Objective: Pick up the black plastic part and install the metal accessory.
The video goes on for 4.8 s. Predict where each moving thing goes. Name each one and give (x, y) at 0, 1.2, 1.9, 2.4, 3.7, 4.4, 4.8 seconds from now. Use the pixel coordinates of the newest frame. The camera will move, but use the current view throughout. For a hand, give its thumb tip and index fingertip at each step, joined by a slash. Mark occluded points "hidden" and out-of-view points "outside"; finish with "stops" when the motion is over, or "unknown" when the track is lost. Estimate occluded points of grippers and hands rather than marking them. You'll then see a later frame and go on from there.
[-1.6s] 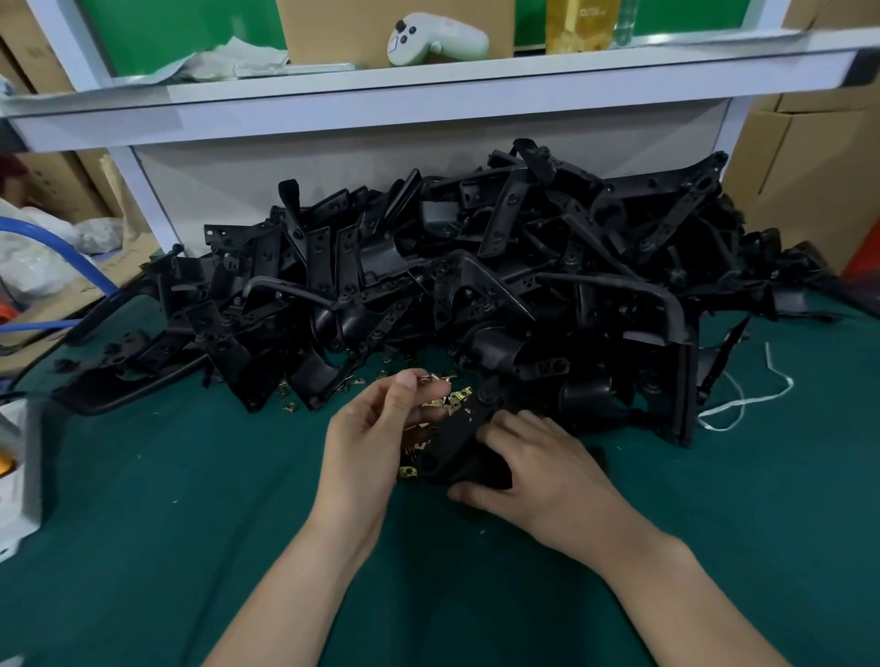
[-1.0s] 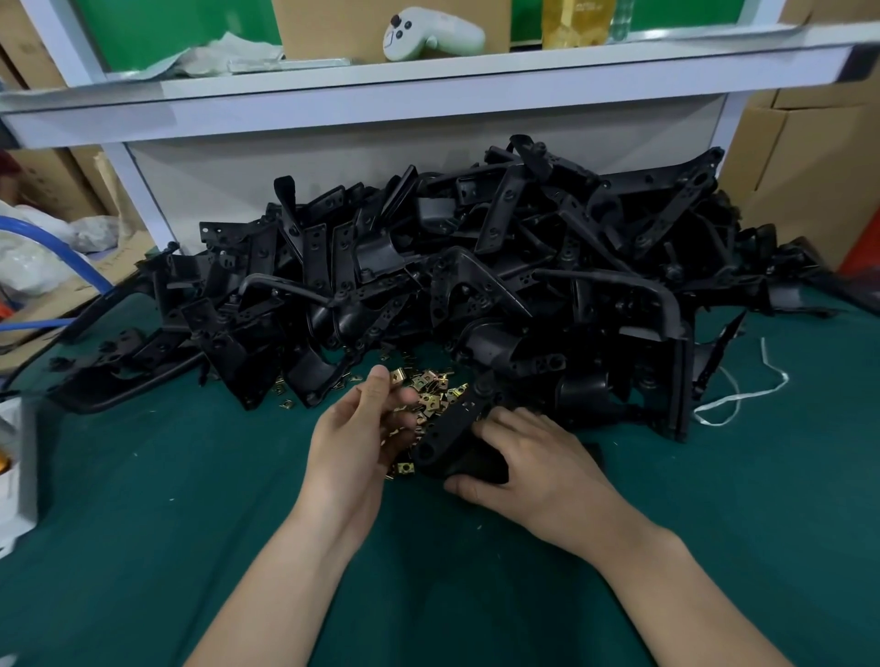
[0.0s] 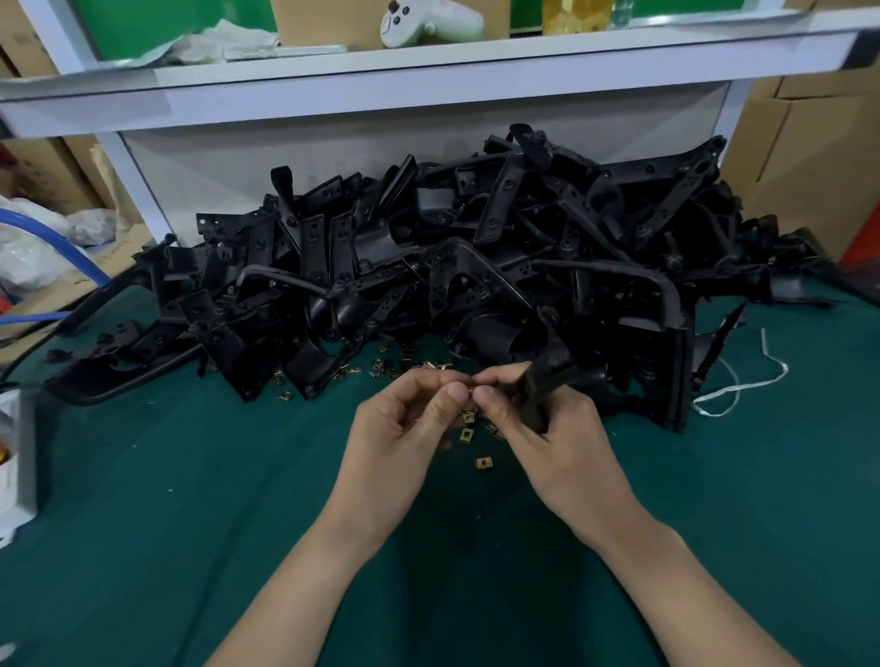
black plastic bracket: (543, 378) (549, 379) (496, 412) (479, 426) (475, 414) (460, 411) (455, 409)
brass metal clip: (469, 388) (467, 389) (452, 375) (468, 388) (473, 386) (474, 391) (469, 386)
left hand: (459, 384)/(475, 382) (463, 394)/(459, 356) (439, 376)/(455, 357) (452, 388)/(470, 372) (499, 414)/(479, 360) (481, 410)/(483, 370) (482, 405)/(464, 374)
right hand: (478, 392)/(474, 381) (479, 392)/(480, 382) (458, 455)/(467, 428) (448, 472)/(448, 417) (456, 452)/(469, 430) (466, 440)/(483, 451) (453, 470)/(480, 450)

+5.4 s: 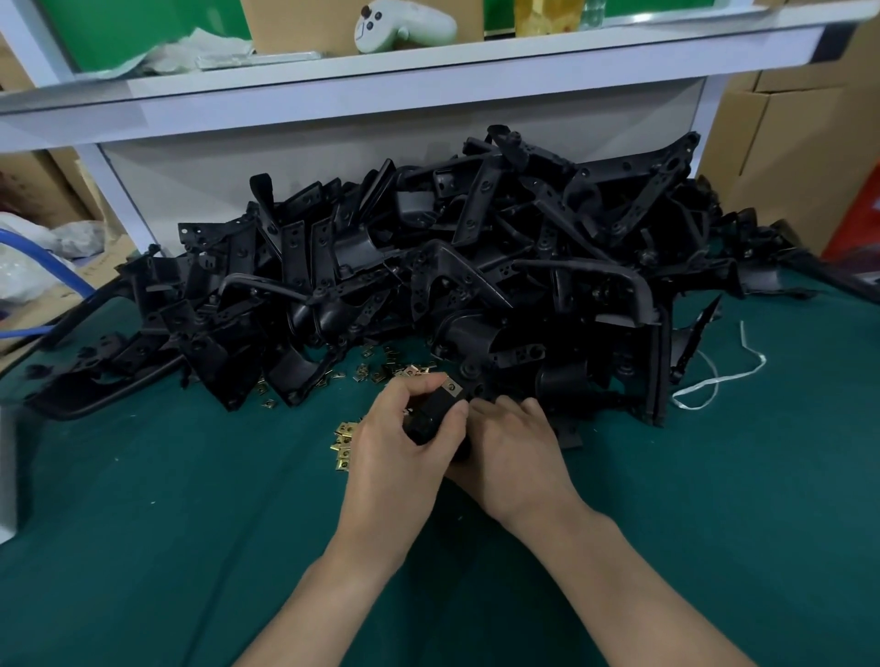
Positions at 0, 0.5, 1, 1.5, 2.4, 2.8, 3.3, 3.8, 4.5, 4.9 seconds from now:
black plastic bracket: (437, 410) (463, 404) (459, 406) (461, 405) (462, 406) (489, 399) (490, 397) (519, 374) (454, 420) (454, 417)
brass metal clip: (452, 388) (477, 369) (472, 372) (471, 371) (473, 370) (499, 370) (502, 367) (536, 347) (460, 389) (461, 385)
brass metal clip: hidden hidden hidden hidden (384, 380) (438, 408) (437, 407) (421, 389) (380, 382) (372, 379)
left hand: (463, 402)/(449, 381) (403, 435)/(379, 396) (390, 423)/(386, 413) (382, 414)/(386, 398) (374, 379)/(388, 364) (425, 405)/(436, 395) (426, 404)/(442, 392) (411, 392)/(425, 382) (365, 362)/(384, 383) (360, 364)/(372, 381)
right hand: (430, 446)/(454, 432) (428, 448)/(464, 393) (427, 451)/(464, 403) (426, 450)/(464, 406) (427, 448)/(460, 403) (430, 436)/(442, 407) (443, 424)/(443, 406) (462, 399)/(476, 382) (423, 473)/(446, 415) (420, 467)/(444, 415)

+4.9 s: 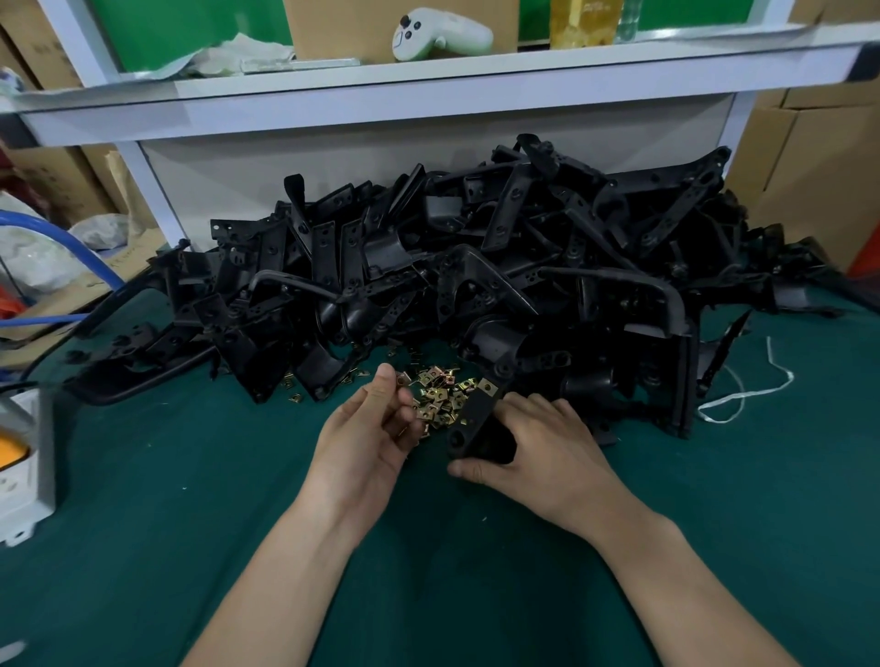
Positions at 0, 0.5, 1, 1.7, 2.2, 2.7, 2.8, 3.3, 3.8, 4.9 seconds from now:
brass metal clip: (403, 378) (404, 373) (418, 376) (438, 389) (455, 409) (453, 413) (453, 413) (456, 409) (457, 411) (458, 418)
left hand: (392, 363)/(403, 380) (395, 372)/(407, 366) (417, 386)/(413, 367) (425, 387)/(444, 380) (444, 409)/(458, 391) (442, 408)/(454, 388) (445, 406)/(454, 388) (452, 405)/(456, 405) (453, 410)/(456, 413) (483, 428)/(448, 416)

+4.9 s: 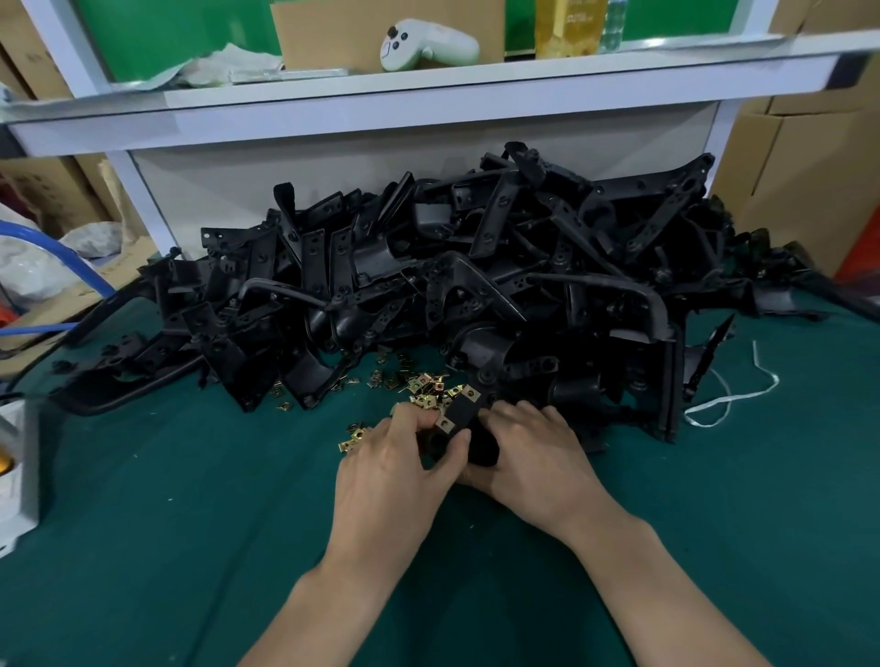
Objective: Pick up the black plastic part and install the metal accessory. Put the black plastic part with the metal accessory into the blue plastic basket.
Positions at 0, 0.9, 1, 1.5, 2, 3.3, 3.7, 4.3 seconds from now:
black plastic bracket: (462, 415) (473, 402) (485, 404) (725, 469) outside hidden hidden hidden
black plastic bracket: (485, 348) (485, 348) (485, 348) (485, 348) (485, 348) (485, 348) (498, 358) (515, 353)
brass metal clip: (470, 393) (491, 387) (504, 392) (762, 458) outside hidden hidden hidden
brass metal clip: (445, 425) (452, 410) (460, 412) (684, 469) outside hidden hidden hidden
left hand: (469, 435)/(435, 423) (471, 427)/(461, 407) (476, 429)/(473, 406) (703, 504)/(730, 483) outside (425, 451)/(376, 391) (431, 423)/(422, 397) (422, 418)/(426, 406)
right hand: (443, 466)/(468, 426) (466, 446)/(490, 436) (475, 440)/(494, 435) (707, 504)/(710, 515) outside (448, 411)/(461, 354) (485, 394)/(505, 334) (520, 321)/(547, 278)

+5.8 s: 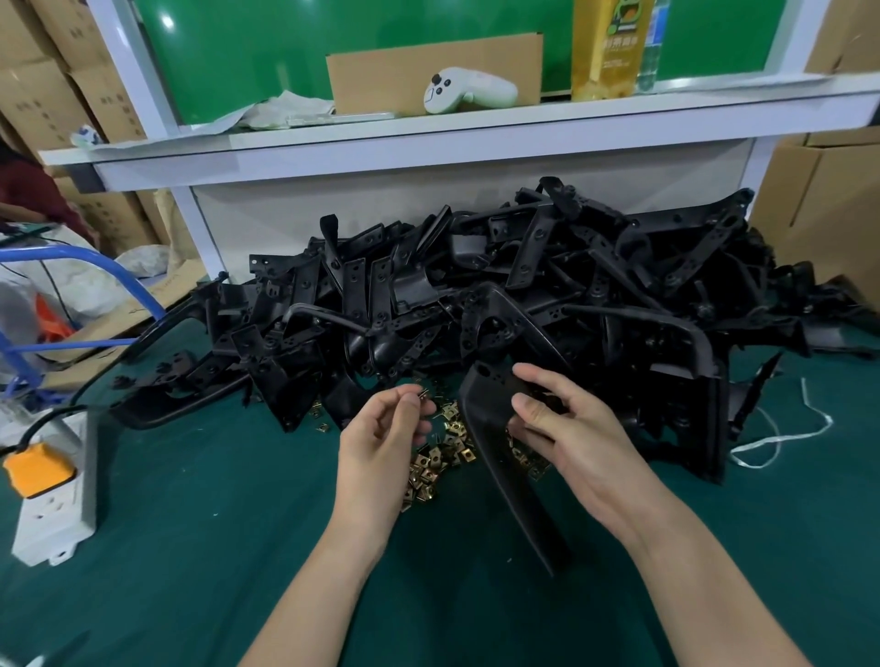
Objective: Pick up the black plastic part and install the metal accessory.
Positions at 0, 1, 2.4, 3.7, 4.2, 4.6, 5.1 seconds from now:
black plastic bracket: (502, 440) (505, 434) (487, 448) (477, 463) (471, 468) (472, 438) (471, 444)
brass metal clip: (421, 395) (426, 389) (433, 397) (464, 432) (470, 437) (475, 419) (477, 429)
left hand: (406, 399)/(422, 393) (419, 394)/(437, 387) (424, 399)/(442, 403) (455, 422)/(468, 436) (461, 419)/(474, 443) (493, 445)/(477, 408) (488, 446)/(475, 426)
right hand: (510, 399)/(510, 366) (513, 396)/(522, 349) (502, 404)/(501, 364) (483, 418)/(464, 392) (479, 420)/(461, 408) (489, 410)/(479, 399) (484, 413)/(475, 405)

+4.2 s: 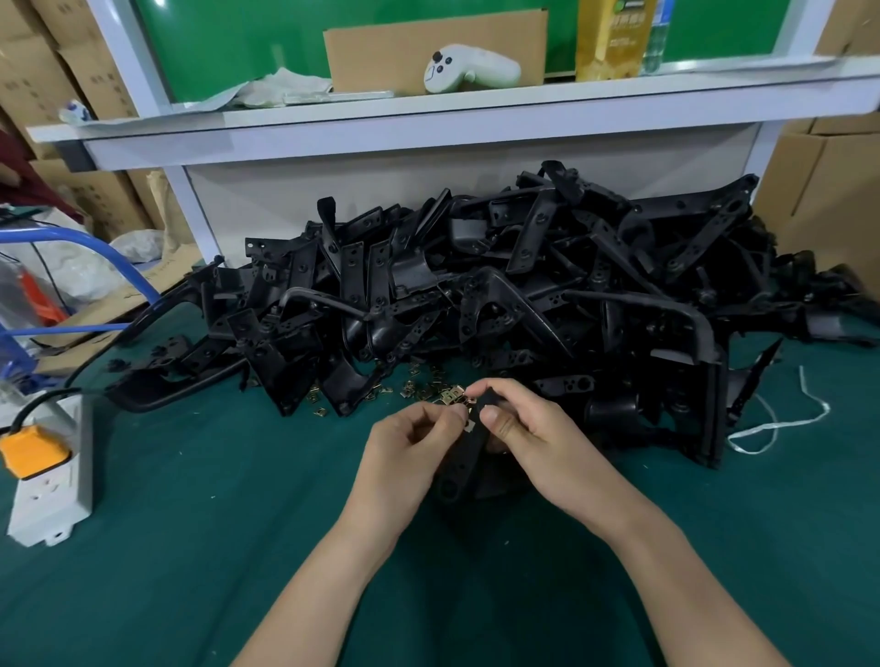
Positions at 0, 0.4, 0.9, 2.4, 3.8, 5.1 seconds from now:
black plastic bracket: (470, 451) (470, 422) (470, 427) (488, 429) stops
brass metal clip: (469, 421) (475, 403) (476, 413) (499, 405) stops
brass metal clip: hidden hidden hidden hidden (378, 388) (457, 417)
left hand: (460, 403)/(472, 427) (492, 429)/(476, 392) (486, 430)/(474, 410) (418, 417)/(426, 413) (377, 387)/(387, 380) (451, 409)/(463, 419)
right hand: (478, 404)/(460, 392) (488, 394)/(478, 383) (483, 397)/(475, 389) (513, 384)/(499, 369) (512, 384)/(497, 369) (509, 376)/(496, 364)

